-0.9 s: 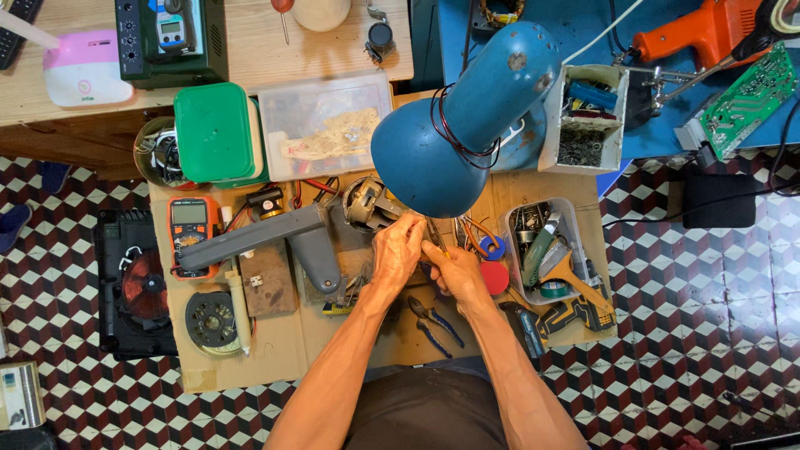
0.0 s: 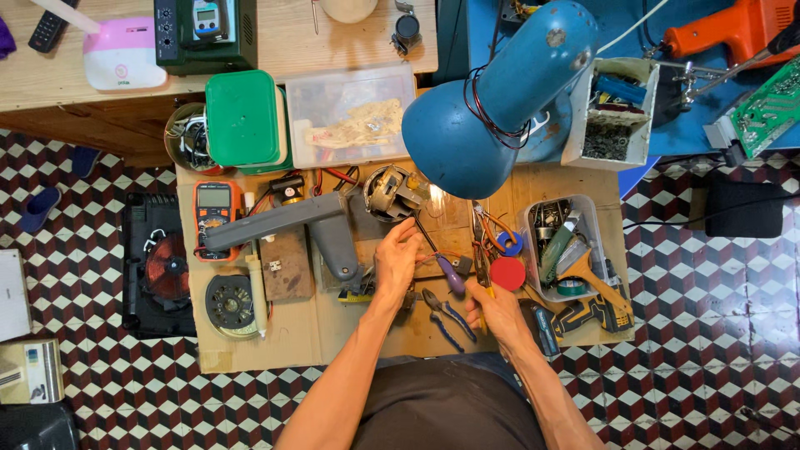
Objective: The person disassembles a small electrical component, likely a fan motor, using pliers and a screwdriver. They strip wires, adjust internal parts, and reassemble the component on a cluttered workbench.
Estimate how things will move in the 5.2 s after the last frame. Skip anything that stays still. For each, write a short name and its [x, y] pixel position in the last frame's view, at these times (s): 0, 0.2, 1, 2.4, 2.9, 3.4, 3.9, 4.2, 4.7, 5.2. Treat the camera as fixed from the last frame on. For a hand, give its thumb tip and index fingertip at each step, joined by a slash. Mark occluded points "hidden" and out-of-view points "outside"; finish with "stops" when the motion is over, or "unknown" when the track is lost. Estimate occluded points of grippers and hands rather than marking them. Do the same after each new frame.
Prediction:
yellow-handled pliers: [482, 273] [479, 281] [450, 253] [435, 236] [435, 236] [435, 236] [436, 235] [435, 234] [444, 232] [467, 233]
left hand: [418, 236]/[411, 220] [431, 224]/[425, 211] [425, 206]/[429, 207] [425, 205]/[431, 205] [424, 205]/[429, 206] [424, 205]/[428, 206] [424, 205]/[429, 206] [424, 203]/[430, 203] [419, 200]/[429, 200] [427, 206]/[429, 204]
right hand: [471, 281]/[469, 296] [464, 286]/[461, 299] [437, 254]/[430, 271] [426, 235]/[445, 238] [425, 236]/[446, 237] [426, 235]/[446, 236] [428, 233]/[446, 236] [428, 232]/[444, 237] [433, 228]/[448, 236] [452, 245]/[490, 231]

